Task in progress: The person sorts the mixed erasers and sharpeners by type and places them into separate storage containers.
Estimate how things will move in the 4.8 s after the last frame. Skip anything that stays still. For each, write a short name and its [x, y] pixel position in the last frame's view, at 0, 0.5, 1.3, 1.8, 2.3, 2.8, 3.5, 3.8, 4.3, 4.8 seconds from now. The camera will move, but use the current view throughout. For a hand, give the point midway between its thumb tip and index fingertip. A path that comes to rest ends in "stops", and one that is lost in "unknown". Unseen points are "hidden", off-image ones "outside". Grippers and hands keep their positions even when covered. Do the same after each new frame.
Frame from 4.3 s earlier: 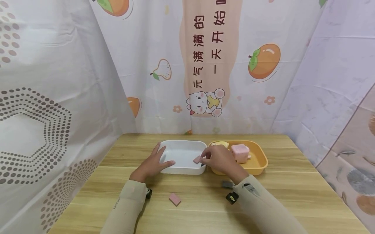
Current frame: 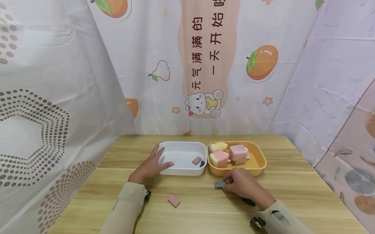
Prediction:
gray rectangular eraser: [220, 185] [216, 184] [209, 177] [206, 171] [203, 166] [198, 163] [192, 158] [192, 156] [193, 156] [195, 161]
right hand: [222, 188] [219, 185] [211, 180] [209, 175] [205, 169] [199, 166] [192, 161] stops

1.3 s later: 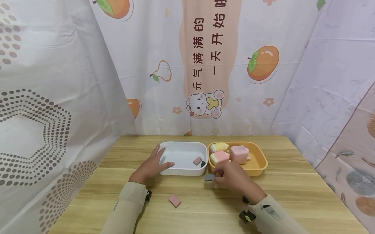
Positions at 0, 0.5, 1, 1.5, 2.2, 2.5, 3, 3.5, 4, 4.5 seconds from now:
gray rectangular eraser: [210, 177] [207, 172] [204, 167] [199, 164] [193, 159] [193, 156] [194, 157] [196, 161] [197, 164] [197, 164]
right hand: [212, 180] [209, 175] [206, 170] [200, 167] [193, 162] stops

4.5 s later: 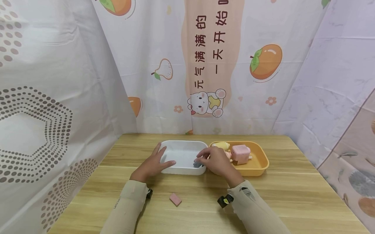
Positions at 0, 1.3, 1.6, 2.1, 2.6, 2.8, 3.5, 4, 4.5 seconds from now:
right hand: [196, 161] [184, 179] [183, 183] [179, 191] [177, 197] [176, 199] [174, 202] [175, 201] [176, 195]

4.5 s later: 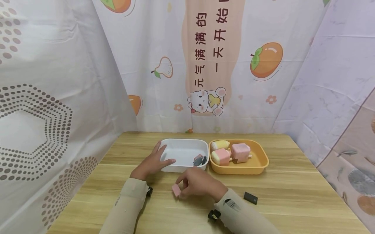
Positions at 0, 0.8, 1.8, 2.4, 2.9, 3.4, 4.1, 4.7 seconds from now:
pink rectangular eraser: [176, 190] [180, 179] [186, 166] [191, 160] [193, 159] stops
right hand: [176, 193] [180, 182] [186, 169] [190, 164] [192, 161] [194, 159] stops

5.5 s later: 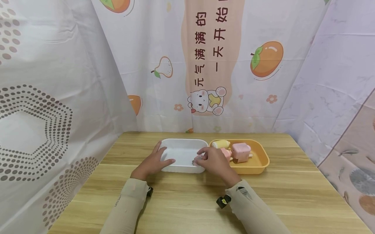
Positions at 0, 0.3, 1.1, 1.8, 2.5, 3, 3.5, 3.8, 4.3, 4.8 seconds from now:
right hand: [195, 159] [195, 160] [195, 161] [201, 161] [217, 169] [231, 180] [244, 193] [248, 197] [251, 201] [251, 203]

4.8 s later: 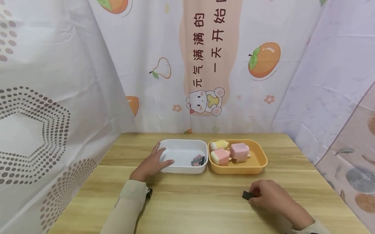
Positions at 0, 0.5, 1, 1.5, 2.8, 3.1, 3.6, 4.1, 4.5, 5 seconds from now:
black rectangular eraser: [248, 196] [244, 193] [236, 185] [229, 176] [206, 159] [203, 158] [200, 156] [197, 156] [196, 157] hidden
right hand: [250, 203] [245, 199] [238, 191] [230, 180] [206, 164] [203, 162] [200, 161] [197, 160] [195, 161] unknown

